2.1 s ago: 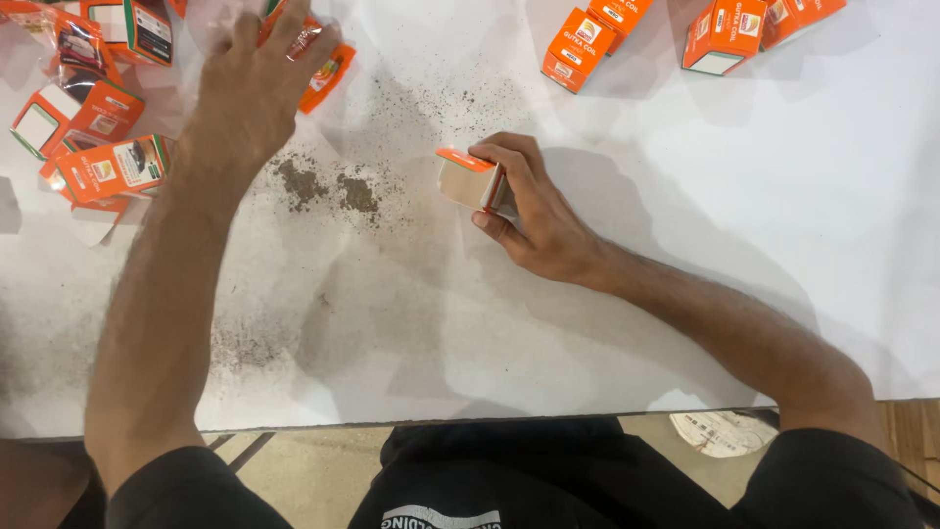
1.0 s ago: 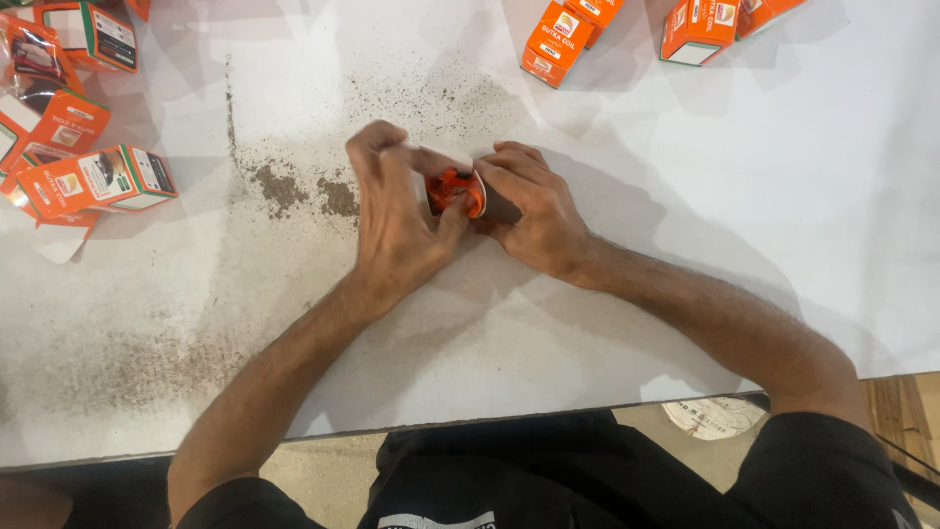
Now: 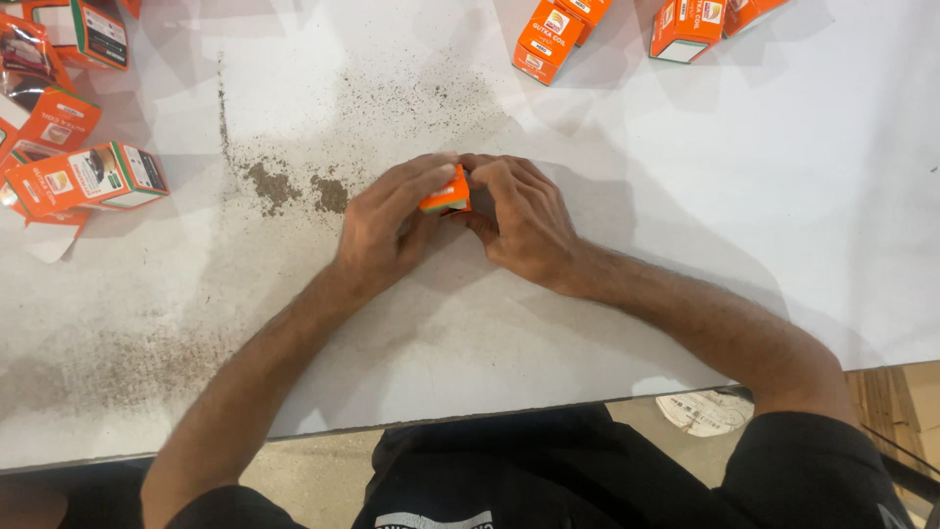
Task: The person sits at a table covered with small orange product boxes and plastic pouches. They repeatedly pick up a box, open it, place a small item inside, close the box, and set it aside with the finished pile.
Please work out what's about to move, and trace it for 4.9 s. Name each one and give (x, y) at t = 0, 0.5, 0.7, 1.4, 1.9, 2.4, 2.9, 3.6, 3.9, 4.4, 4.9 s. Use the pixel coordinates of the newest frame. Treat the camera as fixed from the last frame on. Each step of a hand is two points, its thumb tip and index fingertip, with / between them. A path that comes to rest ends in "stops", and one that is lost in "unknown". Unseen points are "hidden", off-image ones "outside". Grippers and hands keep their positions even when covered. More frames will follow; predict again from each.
small orange product box: (446, 190) (451, 188) (490, 98) (501, 55) stops
small orange product box: (88, 179) (88, 179) (88, 179) (398, 163) (428, 171) (413, 177) (398, 177) (400, 177) (398, 176) (412, 185) (412, 180)
small orange product box: (44, 118) (44, 118) (44, 118) (174, 155) (287, 187) (268, 174) (305, 155) (188, 73) stops
orange and clear plastic pouch: hidden hidden hidden hidden (404, 194) (416, 177) (395, 177) (395, 177) (399, 180) hidden hidden
left hand: (443, 208)/(449, 172) (447, 242)/(431, 225) (272, 214)/(268, 166) unknown
right hand: (464, 216)/(473, 179) (457, 220)/(448, 166) (466, 155)/(467, 94) (377, 204)/(375, 133) (414, 212)/(413, 147) (424, 211)/(417, 153) (426, 220)/(427, 154) (420, 207)/(413, 178) (411, 208)/(417, 183) (432, 210)/(437, 168) (427, 205)/(433, 172)

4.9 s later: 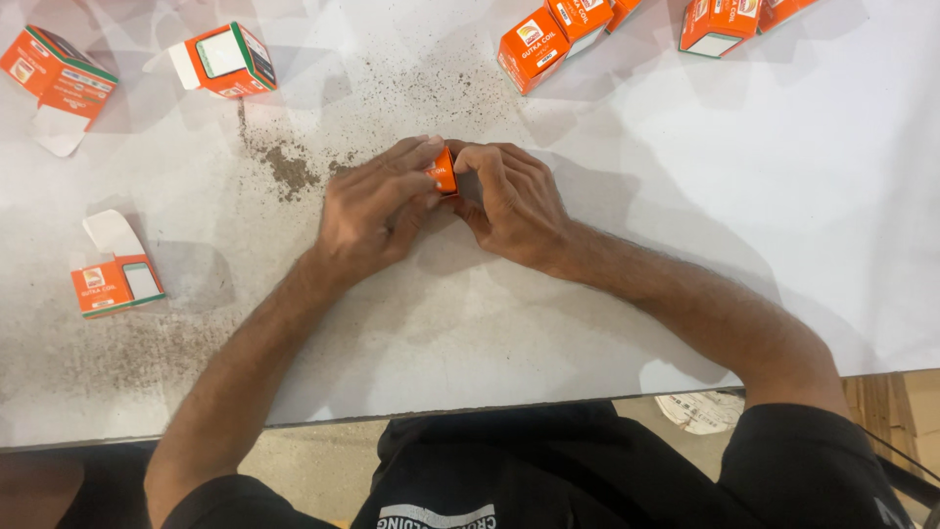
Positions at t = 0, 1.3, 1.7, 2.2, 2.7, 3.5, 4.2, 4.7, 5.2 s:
small orange product box: (439, 172) (557, 3) stops
small orange product box: (229, 62) (442, 109) (433, 161) (429, 170) (426, 160) (431, 162) (429, 165) outside outside
small orange product box: (60, 79) (60, 79) (60, 79) (60, 79) (60, 79) (60, 79) (60, 79) (52, 62) (402, 103)
orange and clear plastic pouch: hidden hidden (326, 120) (431, 173) (431, 162) hidden hidden hidden hidden
left hand: (436, 189)/(426, 181) outside (325, 127)/(310, 107) (442, 188)/(430, 166) (424, 153)/(423, 154) (425, 146)/(425, 136) (442, 201)/(425, 187) (128, 82)/(37, 26) (165, 32)/(147, 2)
right hand: (452, 198)/(463, 165) (453, 146)/(452, 76) (437, 209)/(438, 135) (448, 203)/(432, 139) (446, 201)/(444, 128) (448, 190)/(447, 162) (450, 194)/(448, 133) (417, 167)/(430, 65) (424, 155)/(424, 80)

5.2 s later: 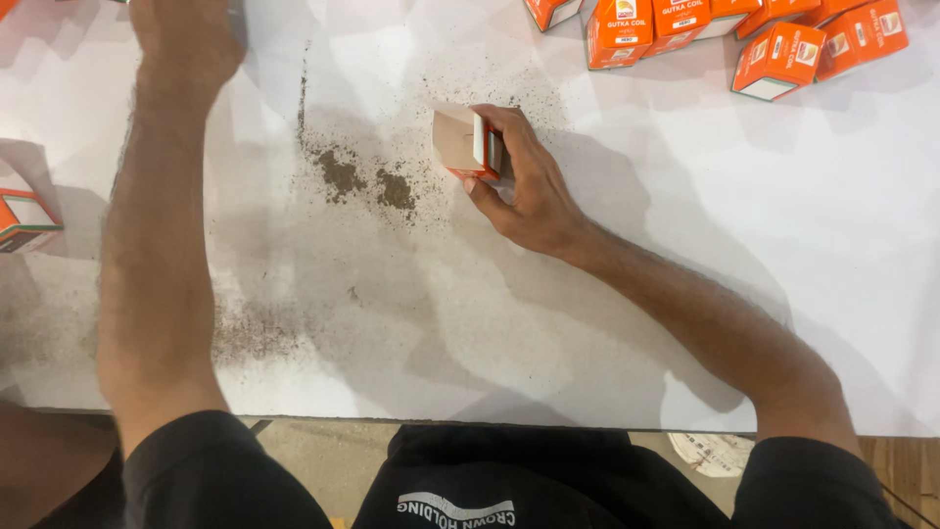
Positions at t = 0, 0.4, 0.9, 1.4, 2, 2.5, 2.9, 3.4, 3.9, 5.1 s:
small orange product box: (468, 143) (475, 170) (476, 176) (469, 175) (472, 168) (483, 172) (499, 145) (576, 37) stops
small orange product box: (23, 217) (23, 217) (23, 217) (23, 217) (23, 217) (23, 217) (23, 217) (395, 167) (498, 144) (470, 192)
orange and clear plastic pouch: hidden (388, 141) (482, 183) (476, 179) hidden hidden hidden hidden hidden hidden
left hand: (241, 42)/(229, 14) (380, 136)/(374, 111) (480, 203)/(484, 180) (479, 166)/(478, 160) (472, 163)/(472, 156) (482, 194)/(471, 185) (395, 200)/(407, 157) (379, 204)/(341, 153) unknown
right hand: (470, 179)/(480, 111) (470, 217)/(484, 154) (483, 218)/(485, 157) (477, 215)/(494, 148) (485, 203)/(500, 178) (492, 199)/(515, 160) (501, 171)/(501, 119) (447, 216)/(447, 138) (484, 185)/(499, 110) (478, 229)/(483, 161)

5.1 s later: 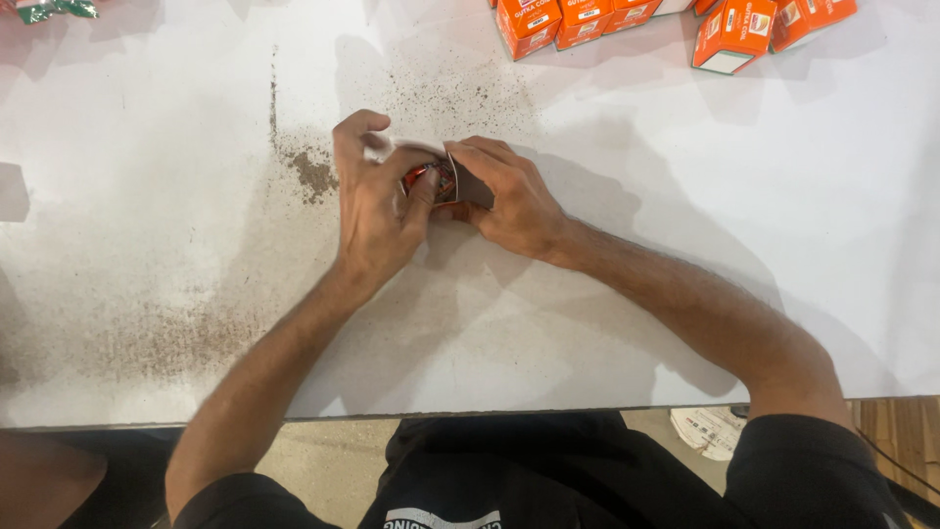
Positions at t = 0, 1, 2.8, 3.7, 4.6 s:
small orange product box: (432, 176) (430, 186) outside stops
small orange product box: hidden hidden (462, 130) (460, 147) (448, 157)
right hand: (447, 217)/(444, 147) (447, 216)/(454, 173) (462, 164)/(466, 96) (465, 187)/(469, 131) (471, 181)/(455, 134)

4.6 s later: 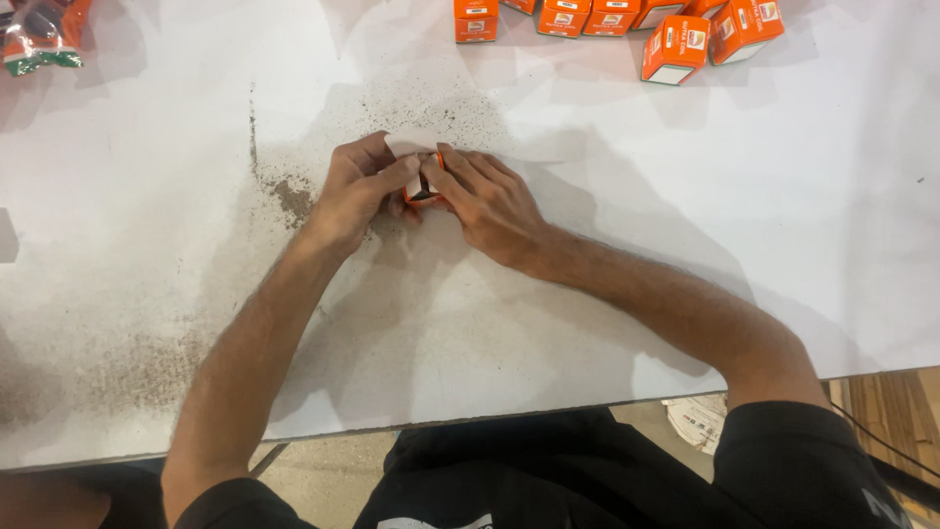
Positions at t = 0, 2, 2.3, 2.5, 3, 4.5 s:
small orange product box: (425, 176) outside stops
small orange product box: hidden hidden hidden outside (301, 57) (508, 192)
bunch of orange pouches and boxes: hidden hidden hidden (175, 83) (133, 72) (125, 78)
right hand: (447, 197)/(428, 155) (443, 2)/outside (444, 5)/outside (440, 9)/outside (375, 35)/outside (475, 215)/(476, 172)

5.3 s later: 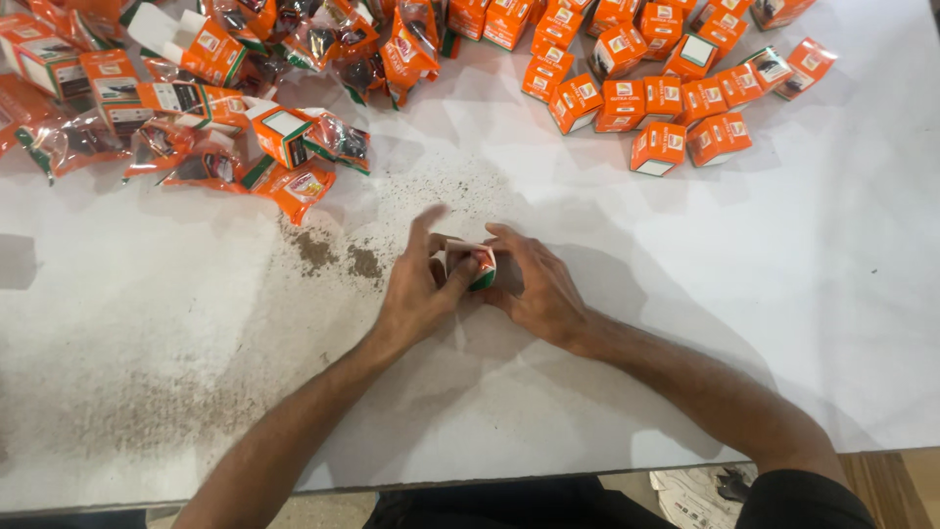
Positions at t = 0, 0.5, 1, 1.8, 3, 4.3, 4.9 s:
small orange product box: (470, 264) (469, 264) (475, 274) (561, 125) stops
small orange product box: (282, 134) (282, 134) (282, 134) (282, 134) (472, 253) (456, 248) (466, 263)
orange and clear plastic pouch: (297, 187) (297, 187) (297, 187) (297, 187) (451, 295) (451, 251) hidden
left hand: (470, 260)/(451, 229) (452, 259)/(467, 254) (475, 298)/(477, 267) (325, 187)/(269, 141) (445, 301)/(436, 273) (444, 254)/(443, 242) (470, 284)/(466, 256)
right hand: (482, 295)/(489, 242) (480, 292)/(474, 252) (487, 290)/(501, 261) (495, 234)/(516, 174) (476, 279)/(474, 238) (474, 283)/(460, 238) (483, 281)/(492, 250)

